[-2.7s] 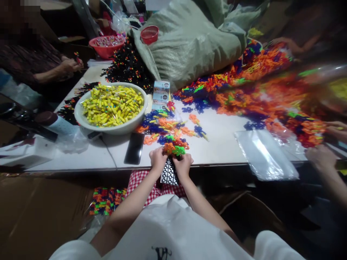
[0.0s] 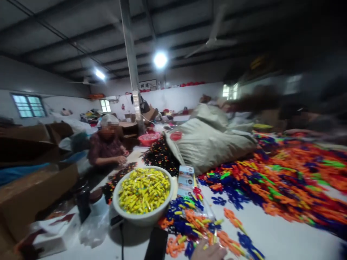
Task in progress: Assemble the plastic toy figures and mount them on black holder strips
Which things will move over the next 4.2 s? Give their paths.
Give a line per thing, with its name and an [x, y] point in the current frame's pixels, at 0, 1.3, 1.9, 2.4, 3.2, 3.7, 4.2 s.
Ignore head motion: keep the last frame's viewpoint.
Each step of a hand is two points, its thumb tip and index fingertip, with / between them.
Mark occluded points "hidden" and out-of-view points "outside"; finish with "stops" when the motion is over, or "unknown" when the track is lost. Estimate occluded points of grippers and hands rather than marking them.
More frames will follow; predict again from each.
blue toy figure with yellow stem: [247, 243] [247, 243] [250, 245] outside outside outside outside
left hand: outside/[233, 256] outside outside outside outside/[214, 257] outside/[212, 256] outside/[214, 258]
right hand: [196, 240]/[195, 231] [182, 248]/[179, 227] outside outside outside outside outside

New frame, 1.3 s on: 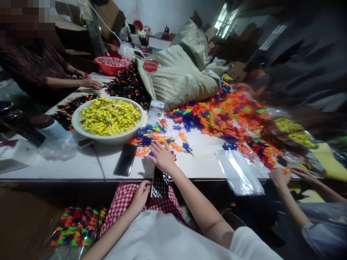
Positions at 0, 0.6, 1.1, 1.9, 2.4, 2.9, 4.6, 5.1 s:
blue toy figure with yellow stem: [187, 147] [188, 149] [191, 158] [176, 162] [173, 163] [171, 161] hidden hidden
left hand: [150, 185]/[151, 184] [160, 192]/[158, 194] [148, 182]/[147, 173] [165, 164]/[169, 155] [166, 157]/[168, 155] [167, 157]/[168, 156] [178, 157]/[175, 157] [176, 156]/[172, 158]
right hand: [149, 154]/[147, 144] [193, 158]/[193, 156] [188, 167]/[189, 165] [169, 167]/[170, 168] stops

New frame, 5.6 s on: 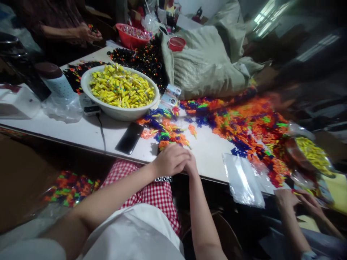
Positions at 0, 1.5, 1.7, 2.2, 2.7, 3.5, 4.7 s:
black holder strip: [164, 176] [164, 166] [162, 164] [163, 165] [164, 165] [166, 166] [174, 168]
orange toy figure with yellow stem: hidden [174, 162] [172, 156] [168, 155] [167, 150] [167, 150] [170, 153]
left hand: [184, 161]/[189, 159] [160, 175]/[162, 163] [163, 178]/[164, 167] [160, 176]/[163, 168] [164, 152]/[165, 147] [156, 139]/[161, 133] [155, 168]/[159, 163]
right hand: [181, 152]/[181, 148] [169, 164]/[169, 162] [165, 158]/[167, 158] [164, 157]/[165, 160] [163, 156]/[165, 159] [171, 162]/[169, 158] [158, 182]/[157, 178]

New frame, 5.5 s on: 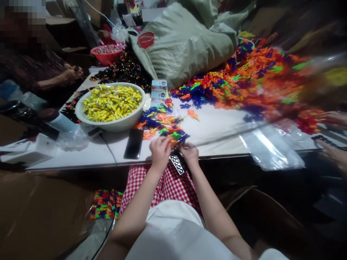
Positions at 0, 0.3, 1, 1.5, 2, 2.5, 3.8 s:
blue toy figure with yellow stem: hidden hidden hidden hidden [178, 116] hidden [184, 141]
left hand: [169, 143]/[172, 138] [169, 143]/[172, 139] [184, 133]/[184, 124] [182, 133]/[186, 126] [182, 133]/[183, 130] [187, 174]/[191, 164] [174, 150]/[180, 137]
right hand: [178, 145]/[180, 147] [174, 146]/[175, 148] [174, 147]/[174, 148] [174, 148]/[175, 150] [191, 128]/[187, 125] unknown

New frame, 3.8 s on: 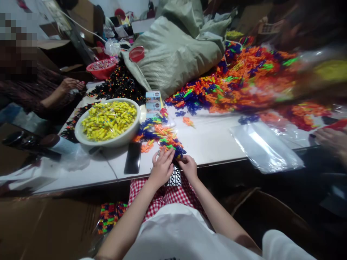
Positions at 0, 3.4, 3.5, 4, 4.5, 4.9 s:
black holder strip: [174, 173] [169, 171] [169, 171] [163, 176] [167, 168] [160, 164]
red toy figure with yellow stem: hidden hidden hidden hidden [179, 142] [159, 172]
left hand: [170, 163]/[175, 150] [169, 179]/[176, 185] [171, 177]/[176, 181] [160, 182]/[165, 186] [169, 179]/[171, 184] [164, 175]/[167, 173]
right hand: [177, 158]/[179, 158] [160, 149]/[157, 145] [159, 148]/[157, 146] [170, 147]/[172, 147] [185, 140]/[185, 144] [169, 175]/[168, 173]

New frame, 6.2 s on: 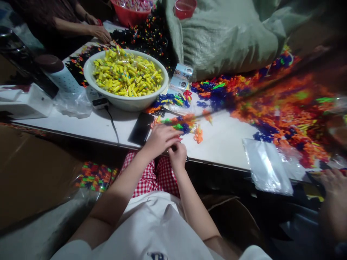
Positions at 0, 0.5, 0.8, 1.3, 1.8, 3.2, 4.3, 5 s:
red toy figure with yellow stem: [188, 95] [188, 95] [188, 95] [188, 95] [225, 94] [184, 137] [182, 138] [180, 138]
left hand: [179, 139]/[181, 135] [178, 136]/[178, 135] [168, 140]/[172, 137] [172, 164]/[178, 162] [169, 163]/[173, 161] [170, 141]/[166, 140] stops
right hand: [170, 145]/[170, 145] [169, 145]/[171, 145] [170, 147]/[170, 145] [195, 99]/[193, 100] [212, 108]/[213, 108] [178, 141]/[179, 142] [175, 143]/[176, 144] [176, 142]/[176, 144]

